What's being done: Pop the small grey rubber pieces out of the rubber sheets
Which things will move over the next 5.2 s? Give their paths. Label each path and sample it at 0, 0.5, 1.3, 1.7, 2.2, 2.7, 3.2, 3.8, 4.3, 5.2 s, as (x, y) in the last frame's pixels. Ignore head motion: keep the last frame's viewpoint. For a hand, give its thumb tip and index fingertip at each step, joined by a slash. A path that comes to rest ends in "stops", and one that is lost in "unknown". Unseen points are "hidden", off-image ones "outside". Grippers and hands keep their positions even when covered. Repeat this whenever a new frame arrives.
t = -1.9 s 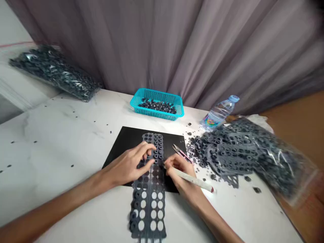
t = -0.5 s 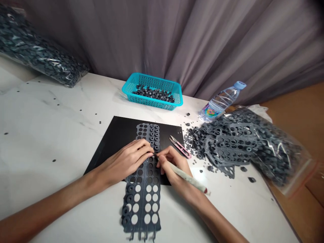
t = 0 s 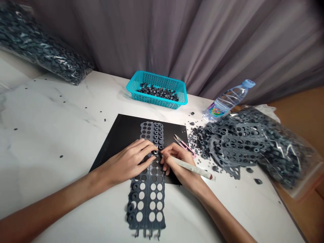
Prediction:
white pen-shaped tool: (188, 167) (188, 167) (190, 168) (196, 168) (192, 165) (189, 168) (188, 167) (187, 165) (192, 165) (193, 168)
small grey rubber ring: (155, 153) (155, 154) (147, 122) (158, 154) (160, 147) (164, 143) (165, 141) hidden hidden hidden
left hand: (154, 157)/(159, 152) (155, 157)/(158, 154) (145, 120)/(147, 123) (155, 146)/(160, 151) (161, 140)/(163, 145) (170, 149)/(169, 142) (170, 143)/(170, 139) (169, 101)/(174, 99) (159, 158)/(162, 148) (157, 161)/(160, 148)
right hand: (165, 155)/(164, 156) (164, 155)/(164, 157) (165, 152)/(165, 156) (172, 146)/(170, 150) (170, 145)/(170, 149) (168, 148)/(166, 148) (171, 147)/(169, 144) (169, 147)/(171, 144) (171, 146)/(170, 150) (168, 156)/(168, 157)

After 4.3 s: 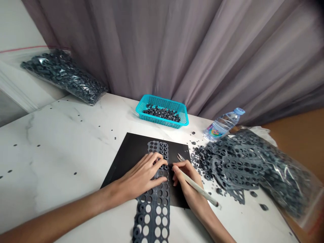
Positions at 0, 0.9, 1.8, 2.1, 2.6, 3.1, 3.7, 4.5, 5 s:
white pen-shaped tool: (196, 186) (198, 189) (196, 194) (205, 187) (201, 189) (200, 188) (199, 190) (192, 187) (192, 189)
small grey rubber ring: hidden hidden (166, 164) (161, 163) (166, 173) (168, 130) hidden hidden hidden
left hand: (165, 178)/(167, 167) (162, 181)/(165, 168) (163, 158)/(165, 158) (160, 158)/(164, 160) (163, 164)/(166, 170) (168, 127)/(170, 129) (164, 159)/(165, 160) (161, 176)/(164, 170) (160, 171)/(165, 172)
right hand: (176, 166)/(175, 170) (173, 176)/(173, 177) (172, 176)/(175, 182) (180, 166)/(180, 171) (176, 169)/(177, 172) (175, 170)/(175, 172) (173, 173)/(173, 176) (170, 172)/(167, 175) (168, 172)/(167, 177)

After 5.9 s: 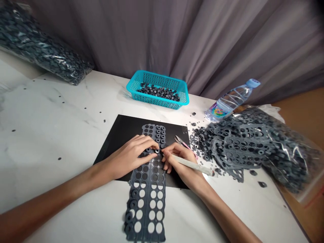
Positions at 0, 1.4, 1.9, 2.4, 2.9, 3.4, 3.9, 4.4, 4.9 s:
white pen-shaped tool: (189, 164) (195, 167) (193, 169) (182, 181) (156, 189) stops
pink thread snips: (184, 144) (184, 144) (184, 144) (184, 144) (183, 148) (187, 142) (173, 160) (171, 161) (169, 161)
small grey rubber ring: (156, 151) (157, 154) (161, 156) (159, 156) (160, 158) (161, 159) (159, 154) (160, 156) (161, 157)
left hand: (155, 154)/(158, 151) (155, 146)/(161, 151) (159, 151)/(166, 155) (162, 160)/(166, 156) (162, 160)/(168, 155) (163, 164)/(169, 156) (160, 159)/(166, 150) (160, 160)/(166, 151) (163, 161)/(169, 153)
right hand: (165, 151)/(164, 155) (170, 146)/(170, 151) (168, 149)/(168, 154) (167, 154)/(163, 152) (180, 150)/(178, 139) (194, 144)/(190, 144) (179, 166)/(173, 151) (178, 167)/(174, 151) (177, 168)/(173, 153)

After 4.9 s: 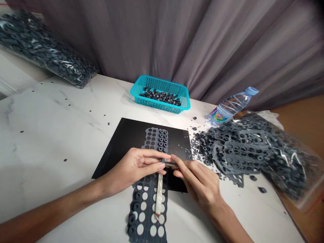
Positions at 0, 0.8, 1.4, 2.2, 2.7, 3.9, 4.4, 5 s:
pink thread snips: (173, 165) (172, 167) (186, 147) (182, 147) (178, 160) (172, 169) (172, 169) (176, 167)
left hand: (166, 165)/(171, 156) (166, 167)/(174, 160) (155, 140)/(168, 155) (159, 148)/(168, 155) (164, 160)/(170, 152) (165, 167)/(170, 155) (165, 169)/(171, 155) (166, 167)/(171, 152)
right hand: (179, 172)/(176, 157) (180, 174)/(177, 159) (190, 153)/(188, 143) (186, 152)/(185, 143) (182, 166)/(178, 153) (180, 174)/(177, 160) (180, 174)/(178, 161) (184, 172)/(181, 159)

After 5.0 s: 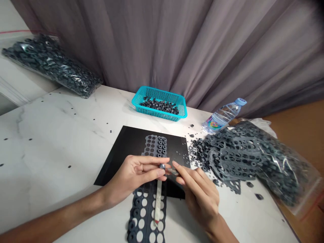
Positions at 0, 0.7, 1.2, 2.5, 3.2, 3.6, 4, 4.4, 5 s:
pink thread snips: (173, 172) (171, 175) (169, 175) (170, 174) (169, 174) (169, 174) (168, 174) (177, 173) (181, 156)
right hand: (181, 177)/(178, 164) (178, 180)/(175, 167) (178, 180)/(175, 168) (179, 179)/(177, 168) (177, 180)/(174, 167) (177, 179)/(174, 166) (176, 179)/(172, 167) (184, 176)/(181, 166) (186, 161)/(182, 149)

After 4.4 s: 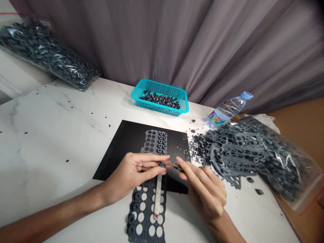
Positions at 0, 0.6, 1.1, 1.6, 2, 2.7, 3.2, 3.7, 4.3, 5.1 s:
white pen-shaped tool: (158, 193) (158, 193) (158, 193) (158, 193) (166, 190) (184, 182) (202, 176) (197, 181) (188, 176) (187, 179)
pink thread snips: (178, 168) (182, 151) (182, 151) (189, 155) stops
left hand: (164, 169)/(169, 156) (164, 170)/(170, 160) (165, 172)/(170, 160) (163, 129)/(164, 125) (169, 93)/(170, 91) (158, 159)/(159, 152) (159, 165)/(159, 151) (158, 160)/(159, 156) (158, 160)/(161, 156) (157, 159)/(160, 159)
right hand: (185, 172)/(183, 162) (187, 157)/(184, 144) (186, 155)/(185, 145) (175, 164)/(173, 152) (163, 179)/(162, 157) (185, 176)/(172, 168) (191, 156)/(179, 156) (173, 159)/(171, 159) (166, 159)/(166, 163) (165, 161)/(166, 165)

